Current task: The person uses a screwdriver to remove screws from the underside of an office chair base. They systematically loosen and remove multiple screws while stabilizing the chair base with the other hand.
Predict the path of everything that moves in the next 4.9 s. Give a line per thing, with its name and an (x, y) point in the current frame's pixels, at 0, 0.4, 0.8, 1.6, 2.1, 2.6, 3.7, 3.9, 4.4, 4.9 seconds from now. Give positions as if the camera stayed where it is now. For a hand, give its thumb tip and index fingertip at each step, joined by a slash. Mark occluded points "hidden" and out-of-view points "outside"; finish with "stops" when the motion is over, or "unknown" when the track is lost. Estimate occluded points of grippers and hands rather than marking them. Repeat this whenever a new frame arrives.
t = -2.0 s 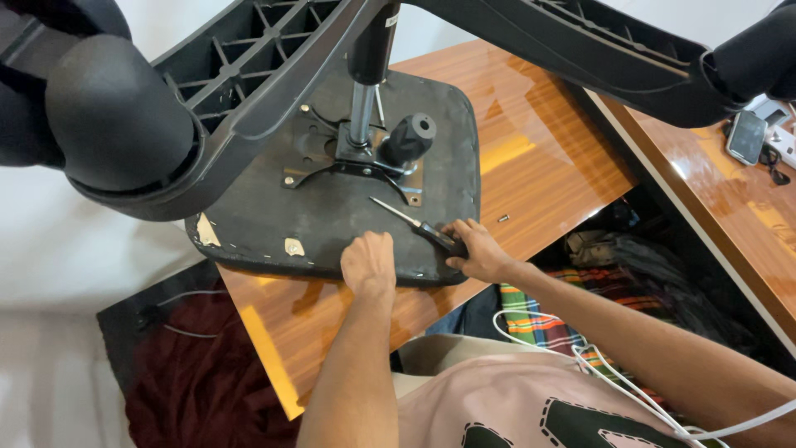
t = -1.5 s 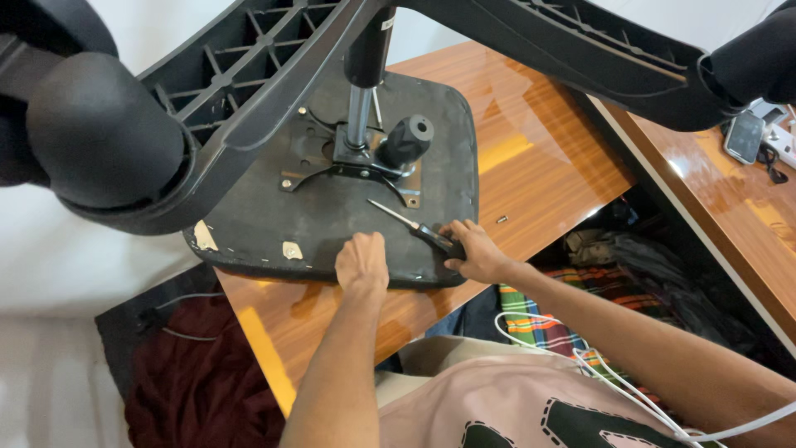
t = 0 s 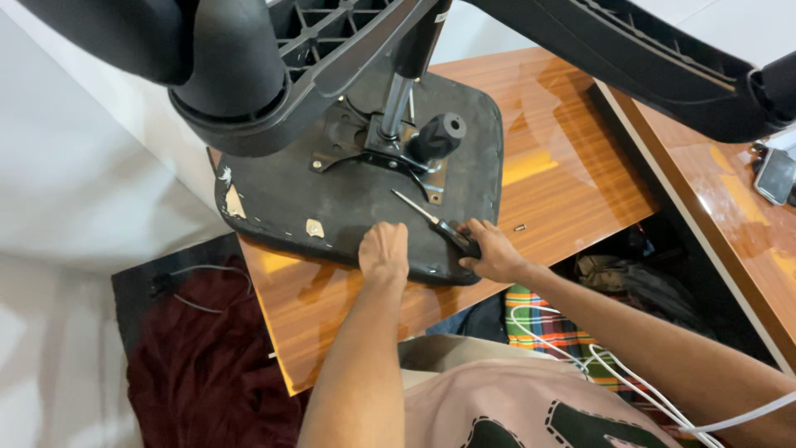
left hand: (388, 241)/(392, 241) (393, 247)/(391, 236) (392, 237)/(395, 231) (391, 237)/(392, 233) (392, 235)/(393, 227) (396, 235)/(386, 226) (391, 238)/(396, 237) (391, 238)/(390, 229) (405, 239)/(397, 230) (413, 250)/(384, 236)
right hand: (463, 261)/(462, 229) (464, 263)/(462, 230) (466, 258)/(472, 223) (466, 258)/(474, 227) (474, 236)/(471, 223) (473, 237)/(472, 222) (474, 236)/(474, 221) (475, 236)/(472, 221) (467, 258)/(468, 225) (463, 258)/(466, 224)

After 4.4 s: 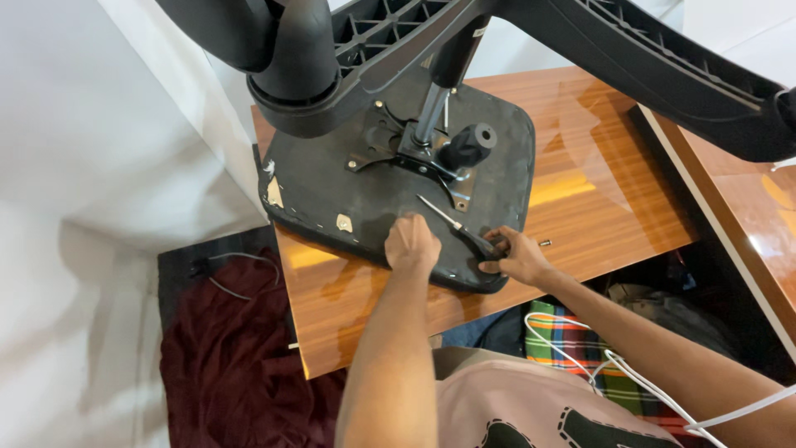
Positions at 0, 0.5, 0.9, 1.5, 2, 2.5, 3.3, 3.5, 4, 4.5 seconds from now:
black-handled screwdriver: (463, 231) (459, 236) (420, 234) stops
left hand: (426, 244)/(419, 235) (432, 256)/(405, 239) (423, 255)/(416, 244) (425, 260)/(408, 240) (423, 262)/(412, 245) (423, 267)/(404, 245) stops
right hand: (485, 269)/(489, 238) (480, 268)/(487, 235) (416, 245)/(423, 241) (414, 248)/(414, 237) (428, 255)/(422, 254) (415, 246)/(423, 243) (417, 254)/(421, 252) (418, 260)/(414, 251) (428, 253)/(424, 254) (482, 205)/(486, 201)

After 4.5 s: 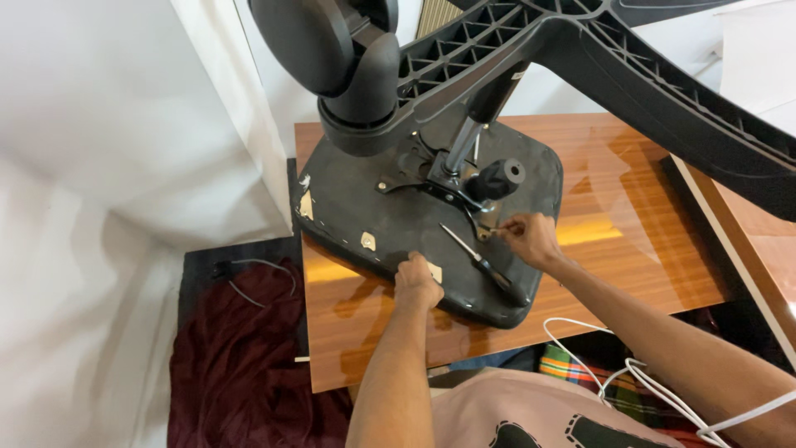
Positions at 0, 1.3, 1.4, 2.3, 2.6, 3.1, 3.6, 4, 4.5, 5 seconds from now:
left hand: (436, 291)/(419, 265) (433, 290)/(417, 264) (433, 288)/(417, 264) (430, 286)/(416, 265) (433, 290)/(416, 268) (432, 286)/(417, 264) (433, 291)/(416, 266) (432, 283)/(416, 262) (434, 287)/(421, 268) (355, 242)/(299, 233)
right hand: (500, 232)/(504, 228) (483, 244)/(489, 228) (485, 235)/(482, 219) (479, 240)/(500, 244) (486, 238)/(481, 228) (490, 231)/(493, 230) (487, 232)/(487, 231) (482, 229)/(491, 230) (497, 227)/(493, 231) (495, 289)/(494, 271)

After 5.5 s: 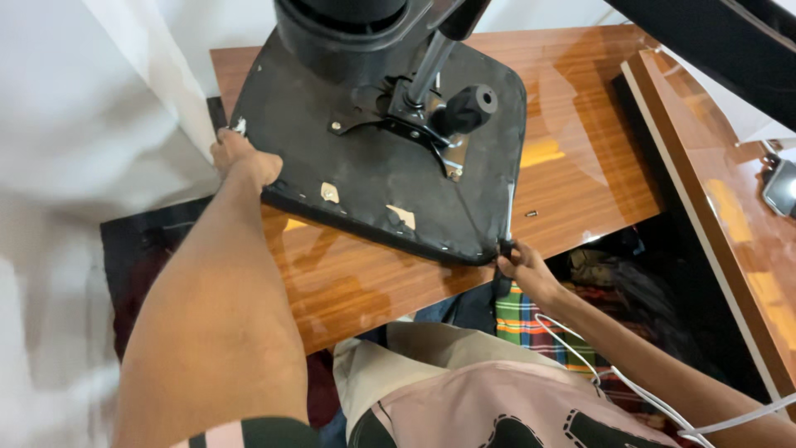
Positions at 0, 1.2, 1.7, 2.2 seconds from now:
black office chair with wheeled base: (410, 109) (449, 120) (471, 118) (454, 125)
black-handled screwdriver: (505, 246) (565, 218) (554, 215) (543, 212)
left hand: (272, 165)/(224, 140) (407, 123)/(407, 139) (758, 44)/(589, 46) (717, 81)/(601, 72)
right hand: (499, 259)/(496, 249) (552, 221)/(550, 220) (528, 234)/(531, 230) (534, 240)/(539, 245)

